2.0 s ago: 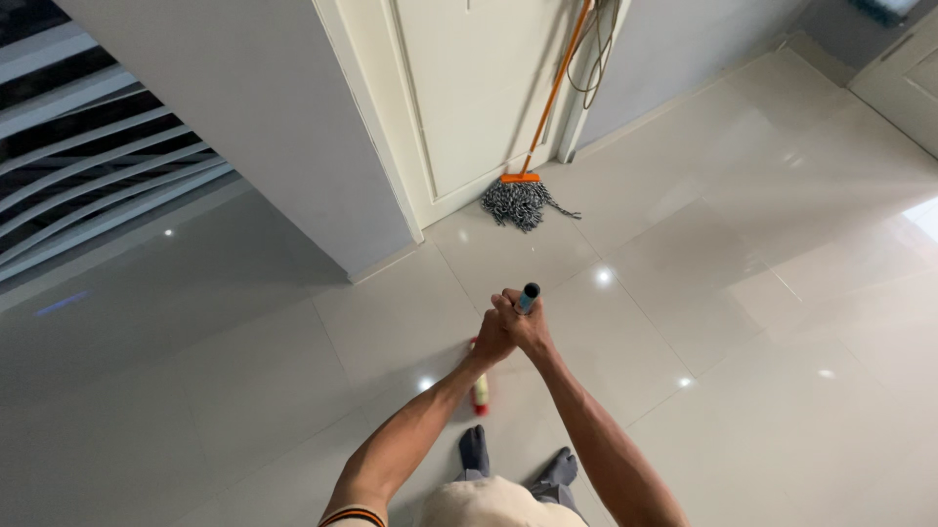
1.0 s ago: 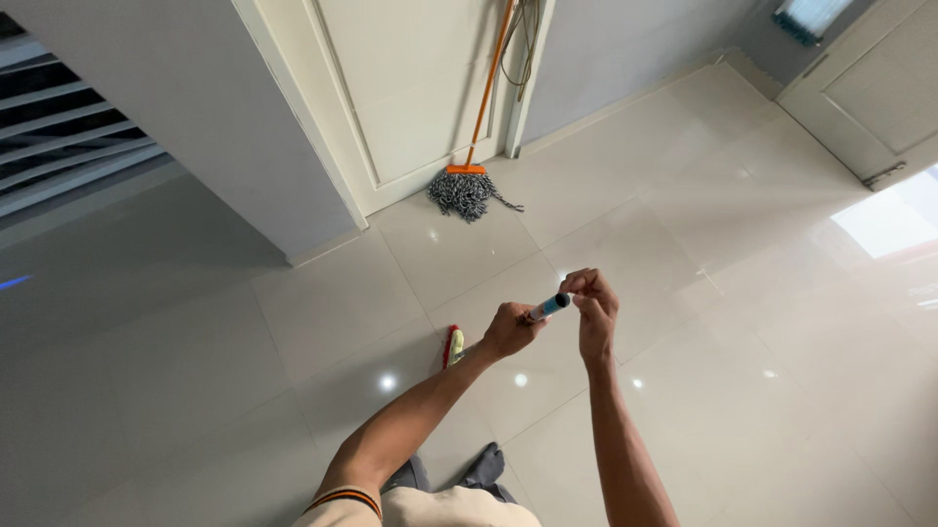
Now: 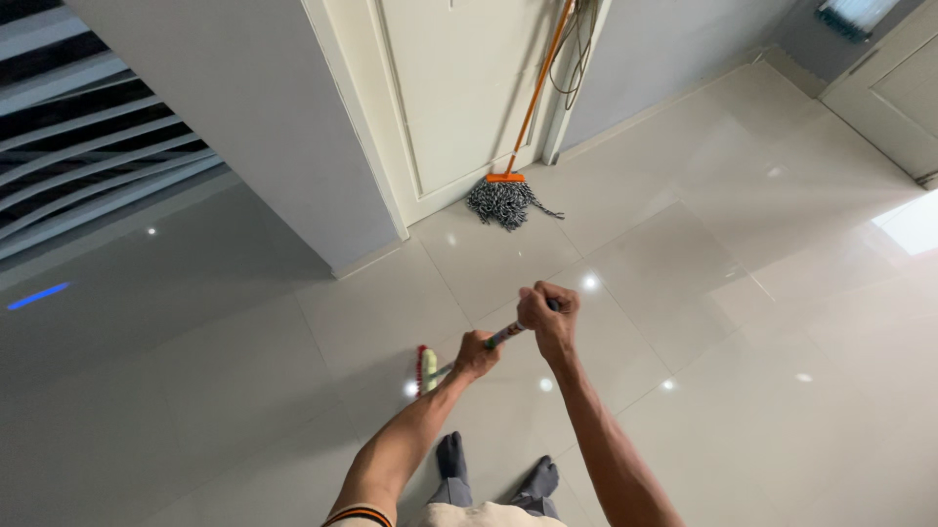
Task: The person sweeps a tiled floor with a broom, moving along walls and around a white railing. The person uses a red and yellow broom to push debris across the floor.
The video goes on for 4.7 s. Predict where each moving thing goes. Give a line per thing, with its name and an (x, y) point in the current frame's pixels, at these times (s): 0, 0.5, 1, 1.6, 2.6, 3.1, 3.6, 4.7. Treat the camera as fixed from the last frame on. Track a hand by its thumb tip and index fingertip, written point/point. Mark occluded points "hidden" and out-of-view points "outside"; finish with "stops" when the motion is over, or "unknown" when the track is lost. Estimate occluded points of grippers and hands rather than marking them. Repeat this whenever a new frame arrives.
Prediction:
red and yellow broom: (437, 373) (498, 396) (629, 420) (391, 329) (630, 416) (550, 398) (364, 357) (676, 449)
left hand: (502, 338)/(486, 350) (555, 367)/(543, 381) (684, 397)/(662, 409) (456, 316)/(451, 320) (679, 391)/(662, 397) (615, 368)/(598, 374) (440, 338)/(431, 341) (708, 405)/(696, 405)
right hand: (527, 288)/(543, 314) (569, 331)/(588, 360) (740, 363)/(756, 399) (491, 290)/(496, 311) (698, 355)/(716, 383) (651, 333)/(663, 361) (459, 319)/(462, 338) (723, 363)/(736, 388)

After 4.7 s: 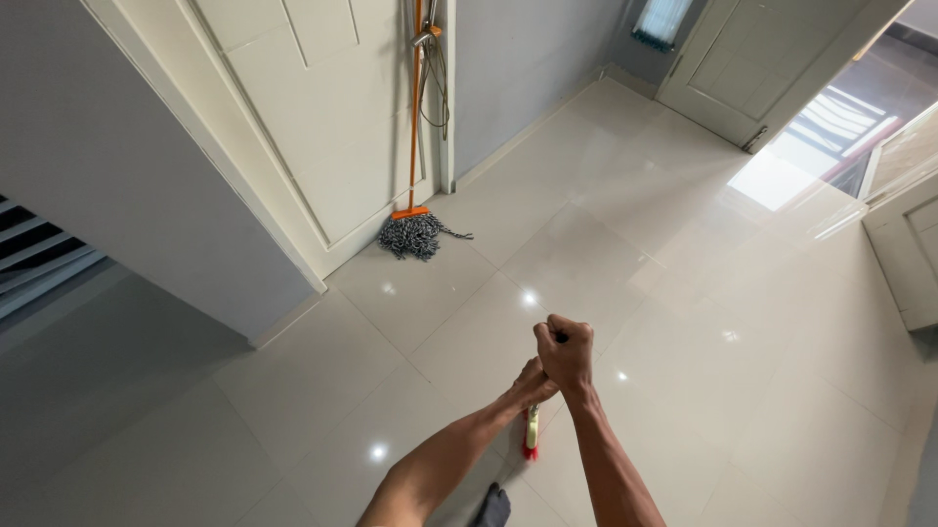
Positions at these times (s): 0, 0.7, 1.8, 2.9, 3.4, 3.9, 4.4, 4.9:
red and yellow broom: (532, 422) (216, 404) (492, 488) outside outside outside outside outside
left hand: (570, 375)/(561, 377) (317, 375)/(306, 375) (566, 422)/(559, 424) (392, 470)/(373, 493) (581, 485)/(564, 499) (452, 523)/outside outside outside
right hand: (543, 325)/(555, 346) (309, 354)/(311, 374) (558, 386)/(573, 414) (376, 440)/(376, 464) (581, 464)/(598, 498) (444, 509)/outside outside outside

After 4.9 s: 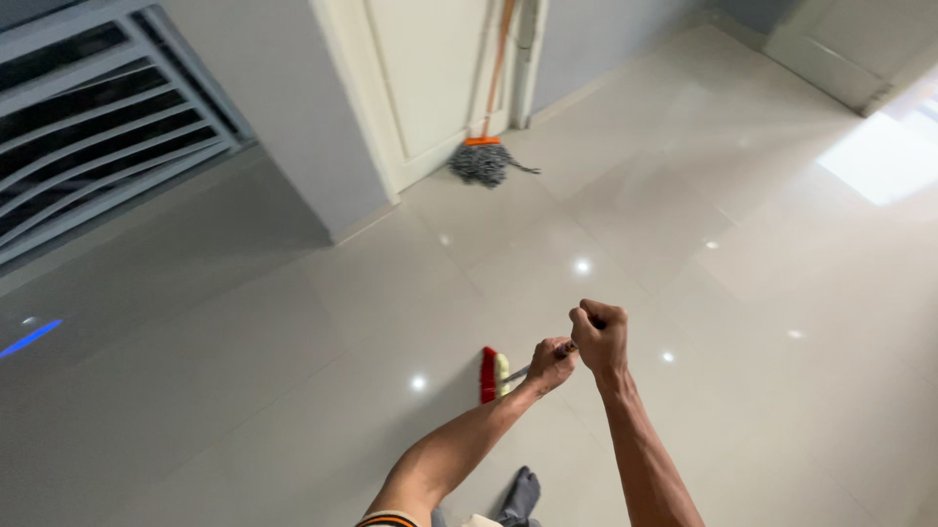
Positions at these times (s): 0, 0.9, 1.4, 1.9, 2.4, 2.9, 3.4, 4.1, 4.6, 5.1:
red and yellow broom: (507, 378) (363, 466) (417, 497) (613, 483) outside outside outside outside outside outside
left hand: (576, 348)/(564, 361) (442, 412)/(437, 426) (492, 436)/(479, 457) (692, 447)/(672, 464) (608, 463)/(585, 482) (440, 486)/(428, 505) (635, 470)/(618, 490) (719, 496)/(692, 509) (575, 522)/outside (717, 526)/outside
right hand: (580, 313)/(589, 334) (452, 384)/(468, 404) (493, 411)/(501, 431) (705, 424)/(731, 454) (612, 434)/(637, 467) (447, 481)/(466, 504) (647, 445)/(661, 472) (759, 480)/(780, 519) (613, 512)/outside (764, 520)/outside

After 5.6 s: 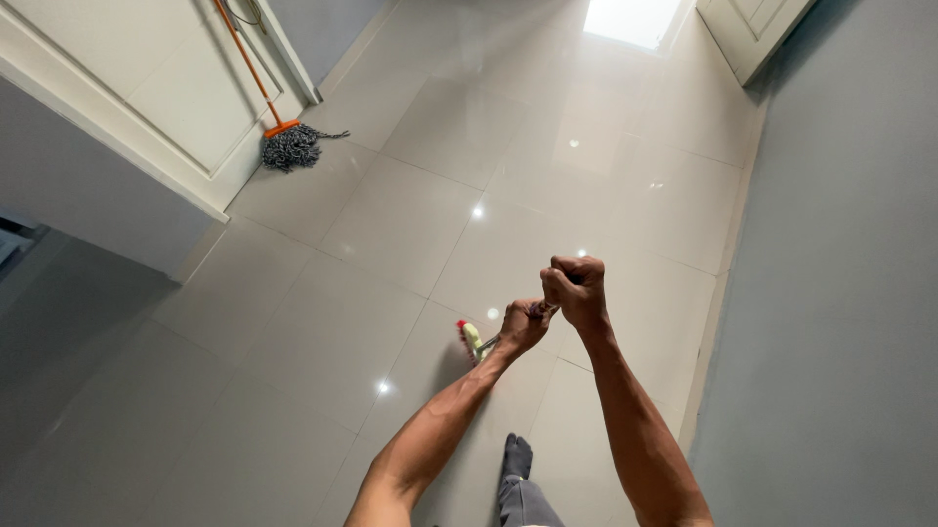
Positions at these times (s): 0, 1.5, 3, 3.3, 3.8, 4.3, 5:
red and yellow broom: (482, 346) (492, 418) (489, 483) (501, 493) outside outside (504, 518)
left hand: (551, 305)/(539, 320) (548, 366)/(539, 383) (556, 405)/(550, 421) (579, 422)/(565, 438) (475, 486)/(465, 500) (463, 512)/outside (572, 463)/(560, 479)
right hand: (547, 269)/(571, 291) (534, 357)/(560, 376) (546, 393)/(567, 416) (568, 418)/(595, 443) (470, 470)/(494, 490) (457, 507)/(478, 525) (569, 503)/outside

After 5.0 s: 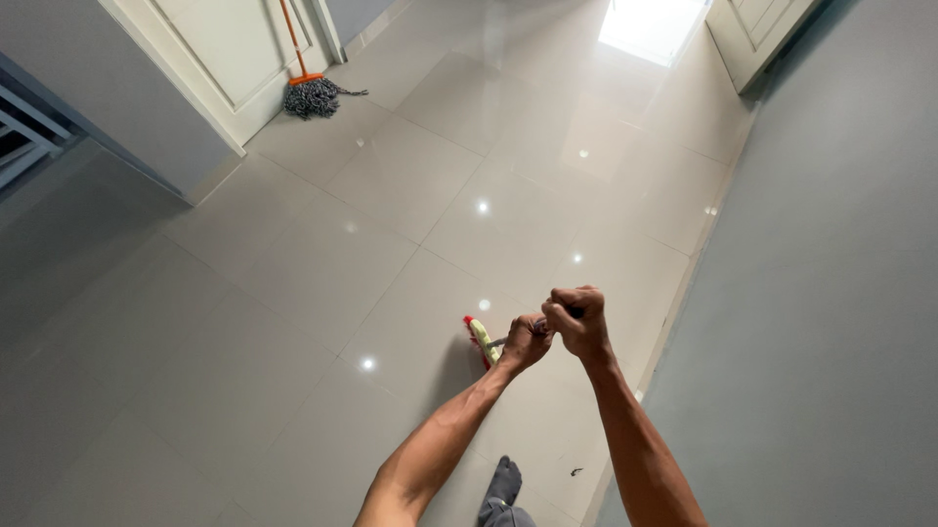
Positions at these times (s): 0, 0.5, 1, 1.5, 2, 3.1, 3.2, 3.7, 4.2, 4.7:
red and yellow broom: (492, 344) (396, 439) (384, 473) (479, 413) (447, 419) (454, 423) (476, 413) (449, 466) outside (412, 494)
left hand: (553, 325)/(542, 337) (482, 378)/(470, 388) (456, 402)/(449, 417) (545, 364)/(536, 377) (536, 359)/(521, 376) (532, 368)/(520, 385) (551, 363)/(537, 382) (540, 403)/(527, 418) (415, 473)/(404, 488) (495, 412)/(485, 429)
right hand: (551, 304)/(573, 323) (491, 334)/(511, 350) (450, 369)/(466, 384) (536, 345)/(558, 361) (538, 323)/(564, 343) (532, 336)/(552, 352) (549, 334)/(571, 353) (537, 372)/(562, 398) (411, 443)/(425, 461) (481, 386)/(497, 403)

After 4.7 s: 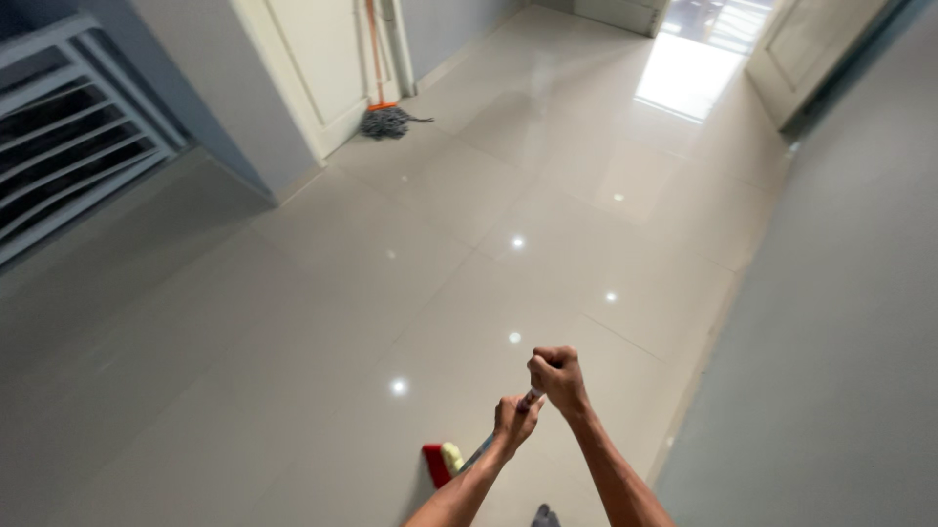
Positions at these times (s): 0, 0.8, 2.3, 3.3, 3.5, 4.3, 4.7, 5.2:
red and yellow broom: (460, 467) (441, 458) (513, 442) (440, 517) (497, 500) (519, 511) outside outside
left hand: (541, 400)/(530, 417) (528, 404)/(514, 415) (590, 407)/(574, 420) (520, 469)/(511, 480) (575, 458)/(560, 471) (613, 495)/(581, 494) outside outside
right hand: (535, 362)/(552, 377) (520, 369)/(536, 392) (587, 379)/(607, 404) (535, 439)/(551, 460) (588, 433)/(609, 458) (601, 436)/(631, 465) (580, 466)/(598, 500) outside

